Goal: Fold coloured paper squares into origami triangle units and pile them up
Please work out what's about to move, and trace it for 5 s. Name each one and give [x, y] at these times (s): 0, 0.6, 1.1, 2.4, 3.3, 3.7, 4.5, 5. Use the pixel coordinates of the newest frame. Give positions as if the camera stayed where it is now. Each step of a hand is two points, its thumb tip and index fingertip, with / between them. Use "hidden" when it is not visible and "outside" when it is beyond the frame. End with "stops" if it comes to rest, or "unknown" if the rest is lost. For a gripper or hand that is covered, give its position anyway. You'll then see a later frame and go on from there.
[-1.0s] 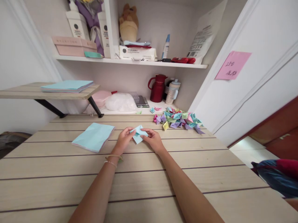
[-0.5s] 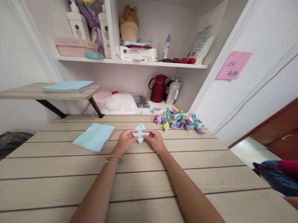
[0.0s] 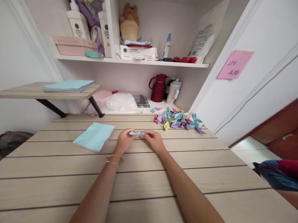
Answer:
light blue origami boat: [137, 134] [137, 133] [139, 135] [141, 138] [143, 137] [142, 134] [143, 134] [141, 136]
left hand: [139, 137]/[136, 133] [136, 132]/[137, 133] [138, 133]/[137, 131] [139, 134]/[138, 132] [141, 136]/[144, 131] [139, 134]/[140, 130] [140, 135]/[141, 131] [139, 134]/[138, 132]

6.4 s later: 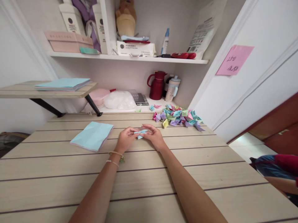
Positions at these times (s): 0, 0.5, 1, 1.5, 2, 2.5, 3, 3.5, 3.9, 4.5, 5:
light blue origami boat: [140, 133] [139, 132] [137, 133] [139, 132] [138, 132] [140, 133] [139, 133] [137, 137] [136, 137] [139, 132] [135, 130]
right hand: [143, 136]/[143, 126] [140, 137]/[140, 130] [140, 136]/[140, 133] [142, 133]/[140, 132] [142, 133]/[139, 130] [143, 134]/[140, 130] [144, 134]/[140, 130] [140, 135]/[140, 133] [141, 138]/[140, 137] [142, 134]/[142, 134] [140, 135]/[141, 130]

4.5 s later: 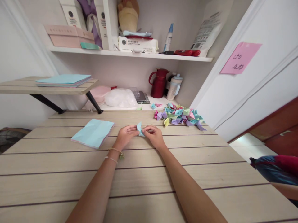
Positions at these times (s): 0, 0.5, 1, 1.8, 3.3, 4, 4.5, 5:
light blue origami boat: [140, 129] [136, 128] [135, 125] [152, 119] [175, 129] stops
light blue paper square: [93, 133] [93, 133] [93, 133] [93, 133] [93, 131] [105, 128] [141, 135] [141, 127]
left hand: [140, 134]/[138, 127] [138, 130]/[135, 128] [135, 129]/[132, 121] [127, 122]/[132, 123] [134, 127]/[135, 128] unknown
right hand: [143, 132]/[143, 132] [141, 133]/[142, 128] [144, 131]/[142, 129] [159, 124]/[156, 123] [94, 148]/[92, 151] [125, 130]/[120, 128] [158, 131]/[156, 130] [151, 134]/[150, 135]

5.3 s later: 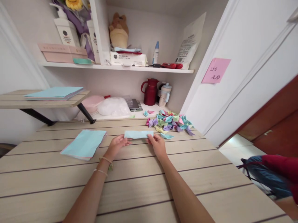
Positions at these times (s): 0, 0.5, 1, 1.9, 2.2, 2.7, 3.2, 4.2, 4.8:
light blue paper square: [139, 134] [137, 135] [138, 136] [130, 138] [129, 146] [139, 137] [134, 137] [135, 134] [135, 134]
left hand: [128, 139]/[129, 138] [131, 142]/[130, 138] [131, 140]/[130, 138] [128, 137]/[122, 131] [128, 139]/[124, 131] [133, 143]/[133, 137] [132, 143]/[131, 137] [133, 142]/[130, 139] [132, 141]/[134, 140]
right hand: [149, 136]/[147, 137] [148, 136]/[149, 143] [148, 136]/[149, 137] [138, 146]/[135, 140] [134, 156]/[132, 142] [141, 141]/[141, 137] [136, 152]/[136, 144] [142, 141]/[142, 139] [139, 144]/[140, 137]

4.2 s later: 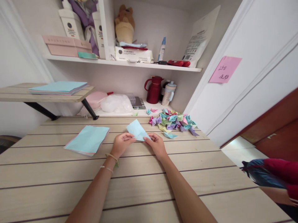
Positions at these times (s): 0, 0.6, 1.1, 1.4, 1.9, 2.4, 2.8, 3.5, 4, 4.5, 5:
light blue paper square: [138, 131] [139, 132] [140, 133] [139, 134] [140, 137] [143, 142] [142, 145] [140, 148] [143, 141] [142, 139] [140, 137]
left hand: [136, 140]/[134, 136] [136, 138]/[137, 137] [138, 141]/[137, 139] [137, 139]/[132, 129] [137, 140]/[137, 139] [137, 139]/[138, 136] [137, 139]/[137, 138] [137, 141]/[136, 140] [139, 143]/[138, 140] [136, 139]/[136, 137] [137, 141]/[136, 136]
right hand: [145, 139]/[145, 137] [142, 142]/[143, 135] [146, 138]/[145, 138] [145, 139]/[143, 138] [144, 141]/[145, 142] [144, 143]/[141, 138] [145, 145]/[141, 135] [142, 144]/[141, 146] [147, 137]/[148, 136] [147, 137]/[146, 138] [145, 141]/[144, 135]

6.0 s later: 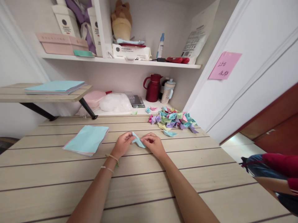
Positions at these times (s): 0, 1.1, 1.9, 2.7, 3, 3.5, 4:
left hand: [136, 138]/[137, 137] [137, 138]/[139, 136] [138, 140]/[137, 139] [136, 138]/[135, 137] [139, 143]/[138, 136] [137, 140]/[138, 140] [137, 140]/[138, 143]

